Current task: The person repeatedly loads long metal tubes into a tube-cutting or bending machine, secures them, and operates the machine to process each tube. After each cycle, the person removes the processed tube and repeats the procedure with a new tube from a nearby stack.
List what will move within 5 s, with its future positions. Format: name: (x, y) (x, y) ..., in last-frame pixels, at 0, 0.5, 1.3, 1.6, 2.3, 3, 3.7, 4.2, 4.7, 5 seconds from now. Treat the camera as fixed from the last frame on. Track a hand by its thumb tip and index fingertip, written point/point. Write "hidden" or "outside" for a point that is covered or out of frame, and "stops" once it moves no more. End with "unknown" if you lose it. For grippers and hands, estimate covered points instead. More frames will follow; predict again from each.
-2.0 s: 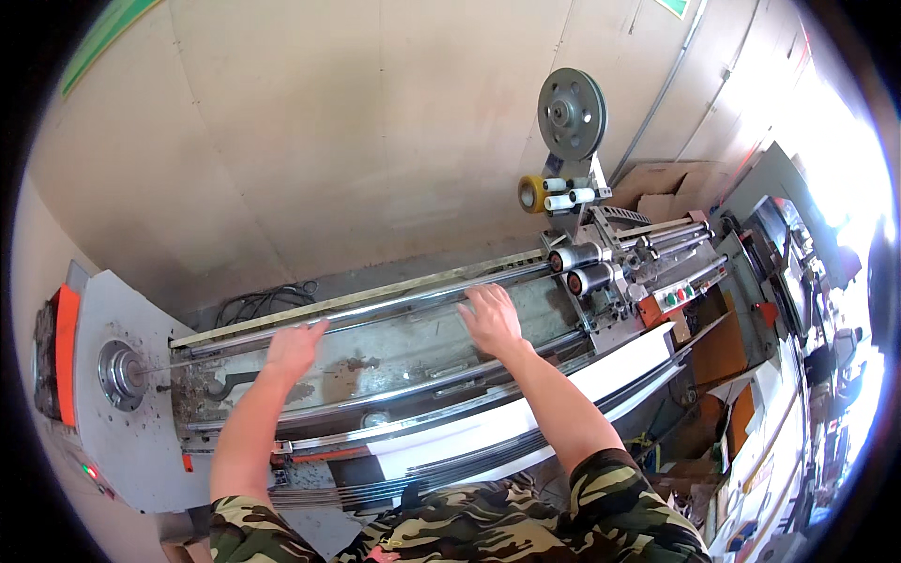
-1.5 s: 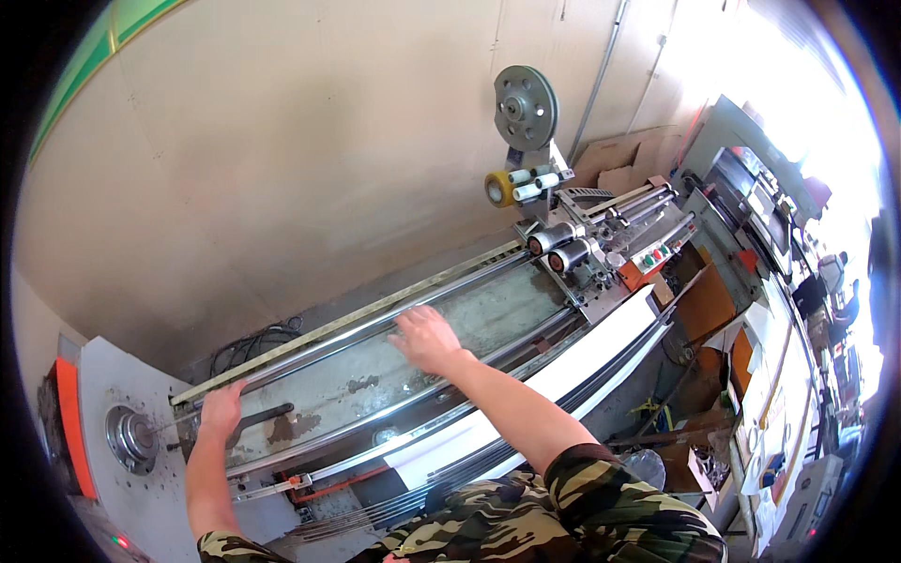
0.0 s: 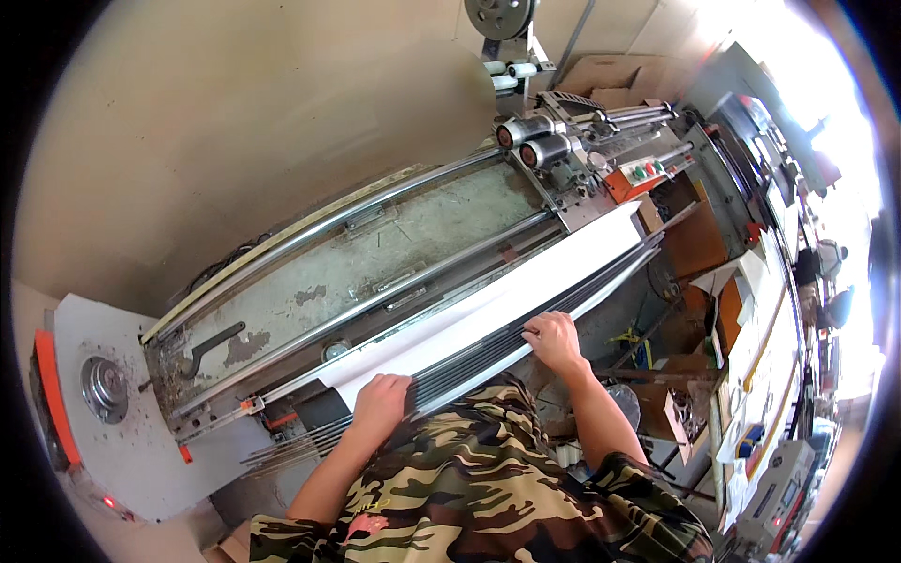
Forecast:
long thin dark rod: hidden (520, 325) (622, 146) (618, 150) (606, 130) (600, 129) (586, 125) (593, 125) (584, 127) (578, 127)
left hand: (405, 394)/(407, 383) (394, 401)/(381, 393) (507, 117)/(477, 122) (522, 132)/(521, 140) (520, 142)/(509, 125) (539, 131)/(532, 128) (538, 145)/(531, 136) (523, 143)/(518, 138) stops
right hand: (524, 338)/(527, 327) (512, 334)/(509, 320) (568, 169)/(570, 168) (568, 186)/(571, 183) (563, 171)/(565, 166) (577, 140)/(578, 144) (566, 134)/(565, 137) (602, 139)/(607, 113) (629, 139)/(632, 128) (565, 135)/(558, 131)

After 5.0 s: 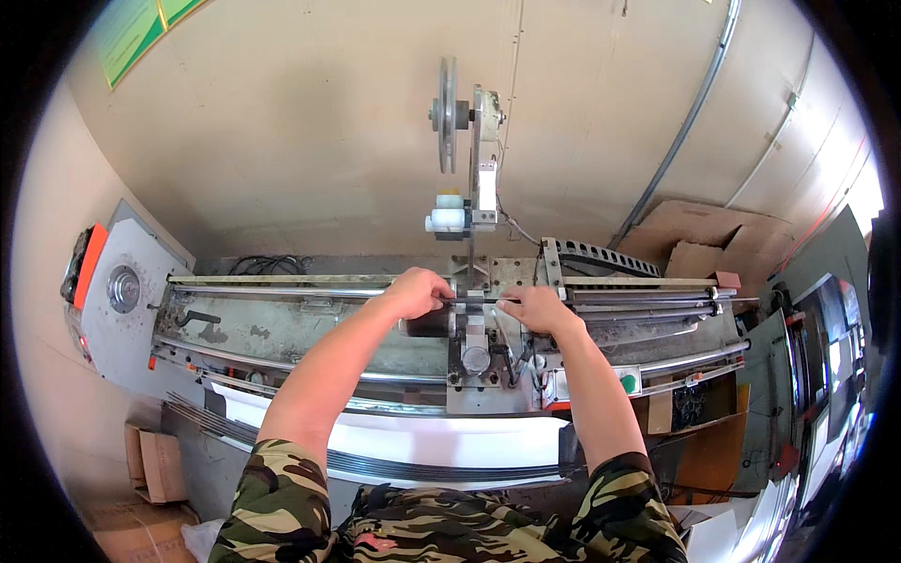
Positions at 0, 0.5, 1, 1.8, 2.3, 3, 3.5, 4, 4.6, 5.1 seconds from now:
long thin dark rod: (532, 300) (535, 305) (412, 302) (219, 293) (195, 288) (210, 292) (222, 294) (237, 297) stops
sliding machine carriage with rollers and tape reel: (487, 331) (487, 331) (363, 326) (155, 309) (122, 297) (104, 290) stops
left hand: (438, 308)/(446, 296) (441, 332)/(442, 311) (326, 324)/(329, 302) (183, 301)/(184, 289) (161, 297)/(161, 284) (159, 308)/(153, 283) (157, 301)/(156, 282) (162, 290)/(167, 283) stops
right hand: (503, 306)/(508, 298) (513, 315)/(522, 307) (398, 312)/(401, 298) (211, 405)/(203, 381) (188, 362)/(192, 332) (221, 321)/(224, 283) (223, 320)/(228, 284) (228, 322)/(233, 287) (240, 321)/(248, 287) (248, 320)/(255, 288)

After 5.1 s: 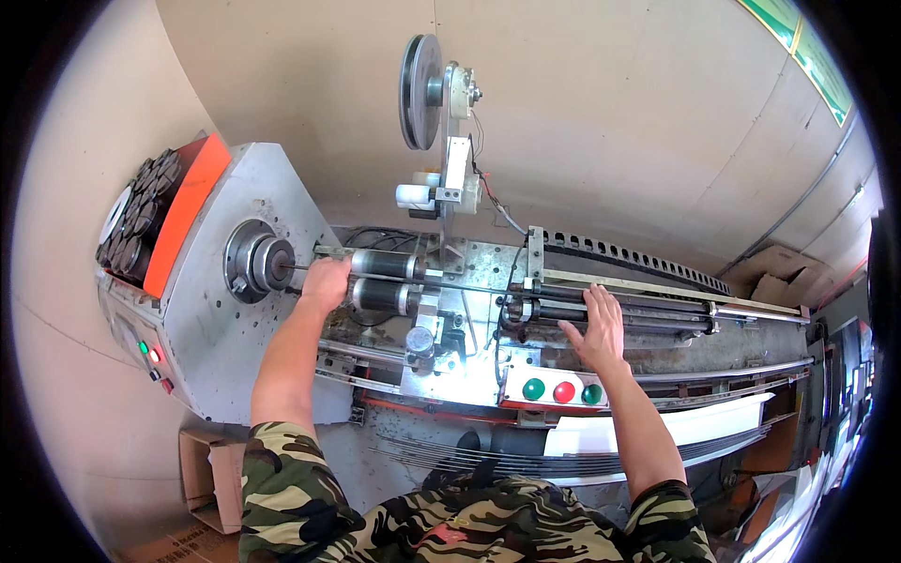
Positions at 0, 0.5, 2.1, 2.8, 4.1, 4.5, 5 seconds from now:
long thin dark rod: (496, 291) (497, 291) (516, 292) (511, 292) (533, 293) stops
left hand: (341, 275)/(347, 266) (351, 277)/(358, 265) (382, 280)/(392, 267) (391, 282)/(402, 269) (404, 281)/(416, 269) (402, 280)/(415, 269) (410, 283)/(424, 271)
right hand: (567, 324)/(590, 291) (555, 318)/(581, 290) (569, 313)/(594, 287) (580, 314)/(603, 289) (587, 303)/(599, 284) stops

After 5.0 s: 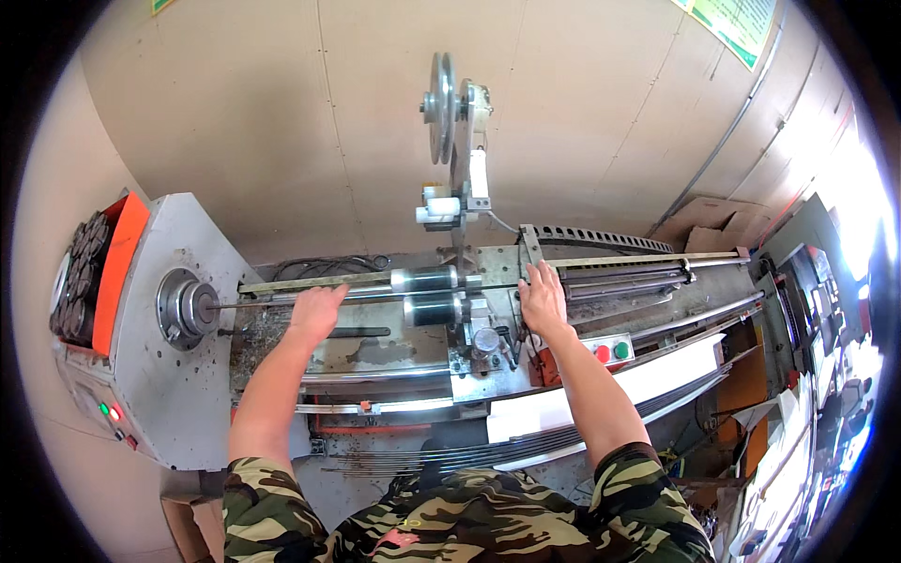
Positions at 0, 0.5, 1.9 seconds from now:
left hand: (330, 304)/(342, 290) (339, 305)/(348, 294) (390, 302)/(400, 291)
right hand: (521, 285)/(530, 266) (502, 286)/(508, 268) (515, 285)/(520, 271)

